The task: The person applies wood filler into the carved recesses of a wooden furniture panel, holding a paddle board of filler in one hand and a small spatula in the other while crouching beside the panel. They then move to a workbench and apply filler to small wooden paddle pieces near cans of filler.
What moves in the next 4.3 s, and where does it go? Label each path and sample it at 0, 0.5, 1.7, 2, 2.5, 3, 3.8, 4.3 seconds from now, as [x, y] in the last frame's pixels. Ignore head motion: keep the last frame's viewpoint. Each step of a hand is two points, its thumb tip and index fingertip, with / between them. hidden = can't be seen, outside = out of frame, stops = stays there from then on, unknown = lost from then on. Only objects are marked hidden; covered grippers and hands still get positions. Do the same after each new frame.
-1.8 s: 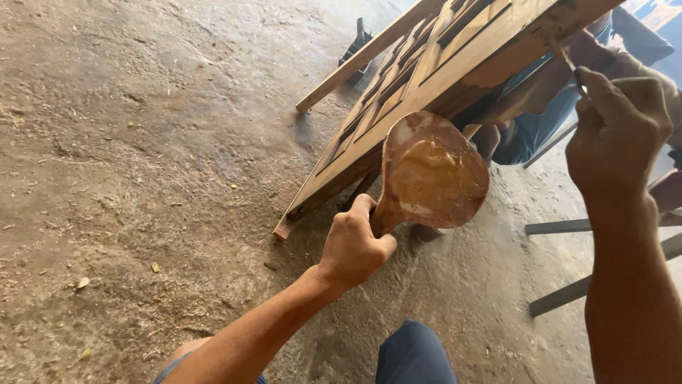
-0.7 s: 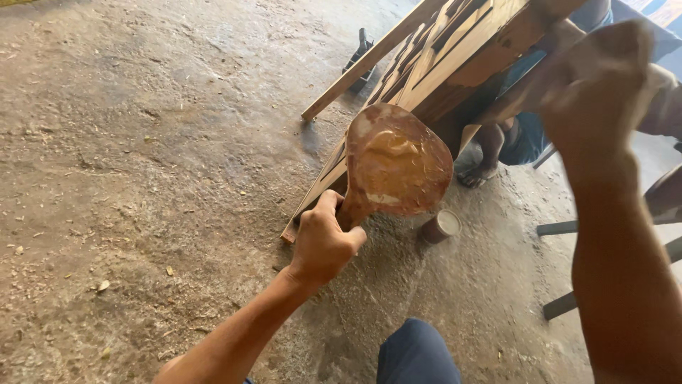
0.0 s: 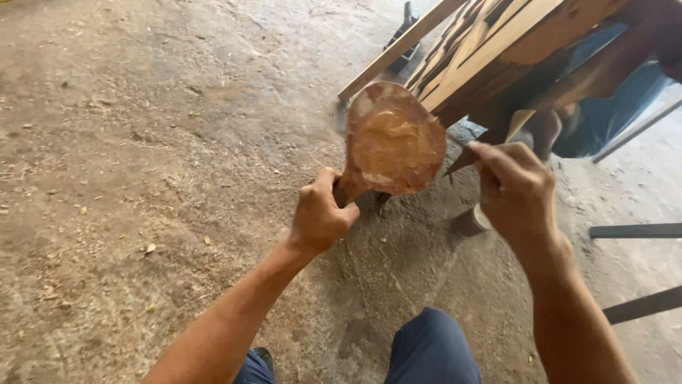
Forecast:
round wooden filler paddle: [391, 143] [396, 156] [378, 138] [379, 137] [347, 122] [350, 123] [347, 128] [367, 143]
small metal spatula: [465, 160] [409, 165] [544, 73] [544, 70] [449, 136] [482, 99] [442, 145] [420, 156]
left hand: [352, 200]/[341, 184] [361, 214]/[349, 197] [347, 201]/[335, 185] [346, 199]/[335, 182] [323, 188]/[310, 175] [323, 187]/[311, 172] [320, 191]/[311, 179] [337, 206]/[324, 189]
right hand: [485, 157]/[476, 147] [423, 186]/[420, 167] [559, 106]/[552, 95] [562, 101]/[552, 80] [460, 161]/[453, 143] [501, 129]/[493, 111] [450, 164]/[443, 149] [425, 178]/[423, 163]

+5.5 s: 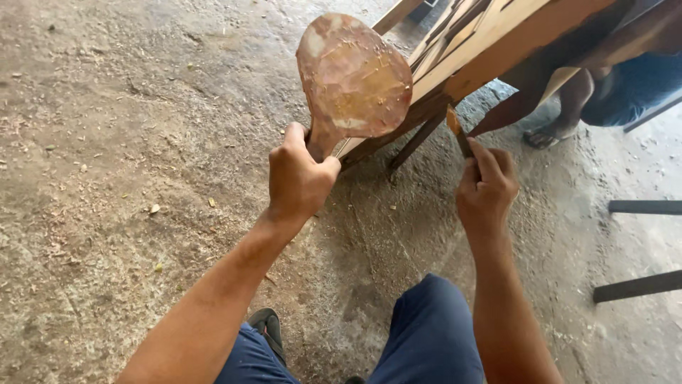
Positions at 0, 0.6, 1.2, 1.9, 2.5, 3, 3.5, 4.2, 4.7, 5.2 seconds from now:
round wooden filler paddle: [351, 82] [352, 84] [353, 89] [355, 92] [356, 94] [358, 93] [365, 92] [368, 91] [371, 86] [363, 86]
small metal spatula: [462, 139] [437, 128] [439, 108] [497, 83] [437, 133] [571, 61] [572, 53] [556, 56] [565, 49] [564, 39]
left hand: [330, 155]/[313, 142] [330, 151]/[314, 137] [330, 154]/[315, 139] [333, 157]/[317, 140] [332, 161]/[317, 147] [332, 159]/[315, 144] [337, 159]/[323, 144] [341, 157]/[327, 141] [346, 154]/[328, 135] [338, 154]/[323, 137]
right hand: [474, 156]/[473, 139] [441, 149]/[433, 125] [448, 140]/[444, 115] [519, 108]/[511, 97] [452, 148]/[442, 136] [594, 83]/[586, 75] [581, 72]/[577, 60] [571, 84]/[563, 72] [597, 54]/[582, 63] outside

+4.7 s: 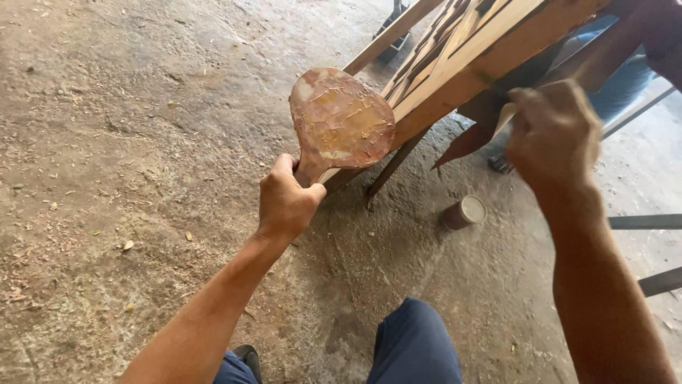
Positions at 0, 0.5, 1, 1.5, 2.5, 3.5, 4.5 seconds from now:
small metal spatula: [501, 91] [499, 82] [497, 74] [613, 7] [461, 111] [624, 18] [570, 31]
right hand: [526, 94]/[516, 102] [638, 30]/[632, 18] [512, 115]/[507, 93] [626, 60]/[612, 39] [472, 134]/[466, 120] [639, 51]/[614, 41] [596, 56]/[585, 47]

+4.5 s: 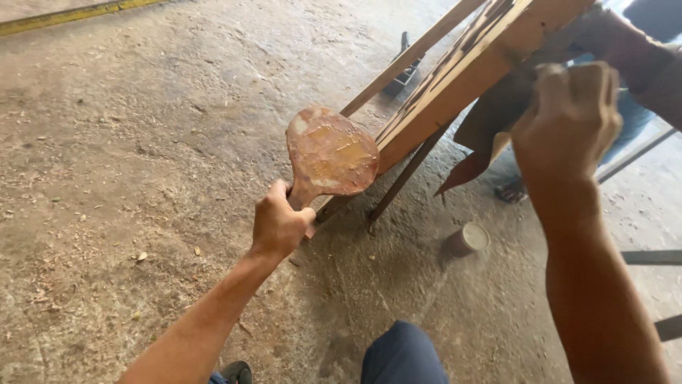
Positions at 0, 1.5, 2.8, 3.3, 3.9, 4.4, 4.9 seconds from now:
round wooden filler paddle: [329, 155] [303, 239] [289, 199] [277, 213] [288, 217] stops
small metal spatula: [530, 68] [307, 275] [386, 192] [368, 205] [360, 202] [390, 199] [387, 211]
left hand: [307, 209]/[296, 196] [287, 283]/[277, 274] [273, 246]/[266, 243] [261, 255]/[253, 251] [268, 258]/[261, 254] stops
right hand: [555, 90]/[545, 82] [325, 288]/[320, 270] [397, 214]/[389, 197] [380, 224]/[372, 209] [373, 224]/[365, 207] [399, 215]/[390, 203] [397, 219]/[391, 214]

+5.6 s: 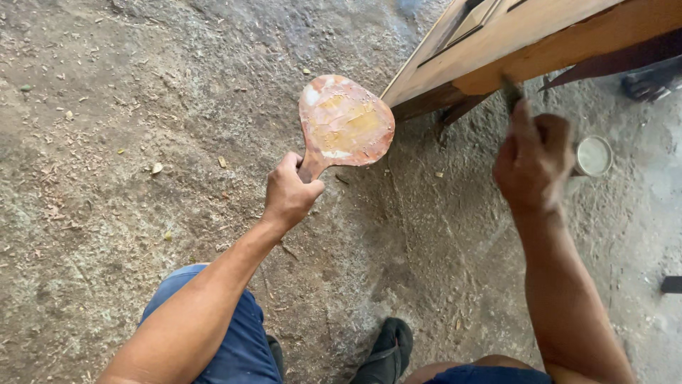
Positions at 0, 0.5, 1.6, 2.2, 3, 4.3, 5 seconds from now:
round wooden filler paddle: [343, 124] [336, 121] [334, 122] [323, 114] [313, 121] [332, 138] [351, 144]
small metal spatula: [514, 97] [543, 76] [606, 67] [604, 64] [401, 157] [339, 177] [378, 126]
left hand: [314, 182]/[305, 174] [307, 183]/[299, 174] [308, 181]/[299, 173] [300, 176]/[289, 168] [291, 182]/[279, 174] [323, 198]/[309, 189] [333, 207]/[325, 197]
right hand: [522, 126]/[520, 100] [534, 119]/[537, 89] [612, 103]/[617, 74] [585, 118]/[583, 85] [412, 161]/[401, 152] [363, 184]/[354, 166] [392, 147]/[386, 125]

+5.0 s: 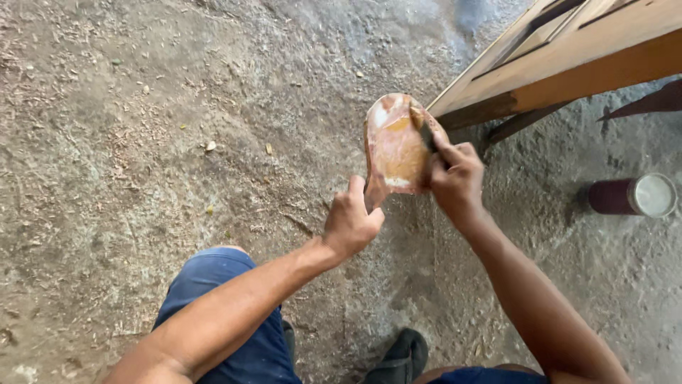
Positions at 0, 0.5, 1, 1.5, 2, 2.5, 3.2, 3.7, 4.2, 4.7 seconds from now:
round wooden filler paddle: [397, 147] [374, 122] [375, 127] [376, 128] [376, 129] [384, 134] [388, 135] [413, 136] [423, 193] outside
small metal spatula: [427, 133] [476, 145] [530, 117] [515, 120] [478, 132] [562, 120] [529, 137] outside [651, 264] outside
left hand: [371, 205]/[365, 195] [351, 181]/[345, 171] [350, 181]/[340, 170] [347, 182]/[341, 172] [345, 183]/[339, 172] [351, 187]/[344, 175] [357, 183]/[346, 172] [381, 182]/[371, 167] [399, 262]/[380, 246] outside/[593, 368]
right hand: [438, 156]/[435, 133] [486, 164]/[487, 137] [552, 149]/[537, 129] [524, 152]/[519, 129] [487, 158]/[482, 138] [565, 153]/[562, 128] [541, 154]/[537, 143] outside [674, 317]/outside unknown

